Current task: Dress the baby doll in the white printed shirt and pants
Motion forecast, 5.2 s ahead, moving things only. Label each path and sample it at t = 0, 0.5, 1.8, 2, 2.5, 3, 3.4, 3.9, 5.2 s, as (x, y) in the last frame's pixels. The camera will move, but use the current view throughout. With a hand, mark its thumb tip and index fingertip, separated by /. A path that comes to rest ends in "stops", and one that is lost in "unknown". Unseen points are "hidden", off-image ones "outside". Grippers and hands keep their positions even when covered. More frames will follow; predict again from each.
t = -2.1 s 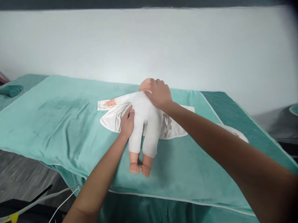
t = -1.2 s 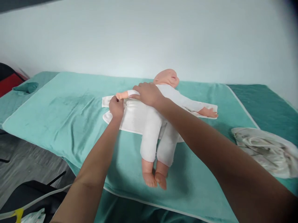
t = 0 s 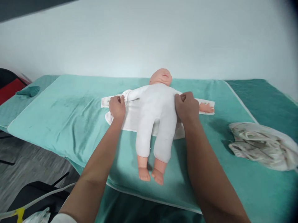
baby doll: (157, 113) (151, 111) (143, 113) (143, 113) (143, 114) (142, 115) (141, 116) (139, 115) (140, 111)
white printed shirt: (132, 115) (128, 115) (137, 107) (137, 107) (137, 107) (167, 116) (166, 117) (168, 109) (142, 102)
left hand: (122, 97)/(122, 99) (126, 96)/(126, 98) (125, 121)/(126, 120) (121, 125)/(123, 129) (158, 96)/(158, 89) (168, 94)/(174, 91) (164, 92)/(172, 90) (162, 91)/(168, 91) (165, 88)/(164, 80)
right hand: (176, 95)/(177, 96) (166, 96)/(168, 99) (186, 95)/(186, 95) (188, 97)/(189, 97) (199, 93)/(201, 89) (172, 104)/(174, 100) (174, 106)/(179, 99) (203, 86)/(194, 93) (156, 109)/(150, 92)

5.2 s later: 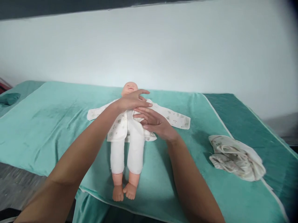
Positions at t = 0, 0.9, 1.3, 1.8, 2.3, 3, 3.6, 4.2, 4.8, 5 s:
left hand: (151, 105)/(151, 95) (128, 101)/(132, 97) (114, 115)/(115, 113) (119, 114)/(121, 109) (122, 117)/(126, 110) (122, 127)/(127, 124) (111, 143)/(113, 134) (108, 140)/(109, 132) (107, 141)/(107, 132) (106, 143)/(111, 138)
right hand: (143, 127)/(137, 109) (143, 137)/(143, 136) (141, 124)/(140, 118) (132, 109)/(132, 103) (128, 96)/(132, 99) (128, 112)/(131, 114) (149, 147)/(149, 137) (151, 140)/(152, 138) (152, 150)/(148, 140) (151, 150)/(147, 139)

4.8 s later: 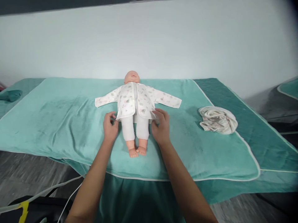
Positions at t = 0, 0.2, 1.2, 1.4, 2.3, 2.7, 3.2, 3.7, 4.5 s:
white printed shirt: (136, 100) (136, 101) (138, 99) (139, 99) (135, 96) (131, 95) (137, 101) (156, 144) (156, 144)
white printed pants: (218, 120) (218, 120) (218, 120) (218, 120) (218, 120) (218, 120) (218, 120) (207, 121) (127, 113)
left hand: (116, 121)/(116, 113) (116, 123)/(119, 117) (94, 104)/(94, 98) (93, 104)/(94, 98) (94, 105)/(96, 100) (94, 105)/(97, 100) (94, 107)/(93, 98) (115, 115)/(119, 108) (117, 91)/(124, 91)
right hand: (156, 122)/(152, 113) (155, 123)/(151, 114) (179, 99)/(176, 95) (181, 99)/(178, 94) (139, 88)/(140, 87) (134, 88)/(132, 83) (182, 115)/(185, 108) (187, 110)/(192, 114) (129, 113)/(134, 105)

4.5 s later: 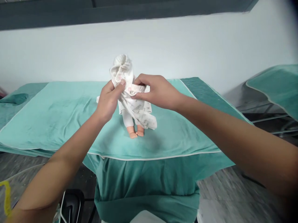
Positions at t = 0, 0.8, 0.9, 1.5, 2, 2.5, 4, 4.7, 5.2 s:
white printed pants: (131, 94) (134, 106) (139, 106) (134, 94) (135, 106) (138, 105) (138, 141) (137, 127) (137, 113)
left hand: (125, 80)/(128, 82) (129, 81)/(121, 85) (133, 87)/(127, 87) (135, 67)/(127, 71) (137, 79)/(136, 81) (143, 93)/(142, 90) (145, 130)/(146, 129) (140, 119)/(142, 117) (134, 100)/(136, 98)
right hand: (132, 96)/(135, 91) (139, 87)/(144, 92) (147, 66)/(147, 82) (137, 78)/(150, 90) (139, 92)/(141, 96) (140, 93)/(138, 96) (144, 131)/(140, 131) (148, 114)/(149, 116) (146, 103)/(147, 103)

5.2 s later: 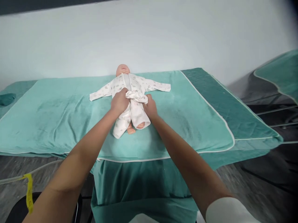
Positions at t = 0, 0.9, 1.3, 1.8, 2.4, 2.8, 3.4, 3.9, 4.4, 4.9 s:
white printed pants: (132, 111) (130, 112) (130, 111) (131, 110) (131, 112) (130, 112) (132, 111) (133, 120) (136, 129) (136, 131)
left hand: (128, 98)/(130, 95) (128, 97)/(126, 96) (126, 94)/(124, 94) (128, 93)/(126, 94) (131, 93)/(129, 94) (126, 98)/(124, 94) (131, 97)/(130, 98) (129, 110)/(130, 111) (128, 132)/(127, 130) (124, 132)/(123, 133)
right hand: (142, 100)/(143, 100) (128, 98)/(127, 98) (130, 104)/(135, 105) (133, 97)/(130, 95) (131, 99)/(127, 100) (130, 108)/(126, 106) (129, 102)/(125, 100) (128, 111)/(128, 112) (131, 118)/(132, 117) (132, 123)/(131, 122)

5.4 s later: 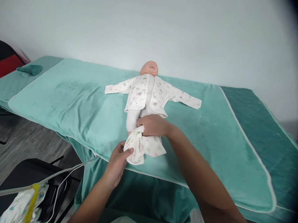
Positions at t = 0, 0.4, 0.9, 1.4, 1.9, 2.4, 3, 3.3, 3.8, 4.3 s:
white printed shirt: (149, 95) (149, 95) (149, 95) (149, 95) (149, 95) (151, 89) (150, 95) (150, 95) (149, 97) (150, 93)
white printed pants: (143, 144) (144, 141) (138, 133) (141, 121) (143, 123) (145, 124) stops
left hand: (134, 146)/(133, 142) (132, 143)/(135, 139) (124, 118)/(125, 117) (130, 103)/(131, 99) (127, 108)/(128, 109) (139, 105)/(144, 104) (112, 93)/(112, 97) (116, 93)/(115, 91) (122, 79)/(122, 81) (132, 96)/(131, 96)
right hand: (140, 133)/(143, 132) (144, 132)/(144, 130) (137, 127)/(139, 124) (141, 115)/(139, 115) (149, 113)/(152, 107) (151, 104)/(154, 104) (195, 111)/(199, 111) (169, 99)/(167, 93) (181, 87)/(180, 83) (157, 104)/(162, 107)

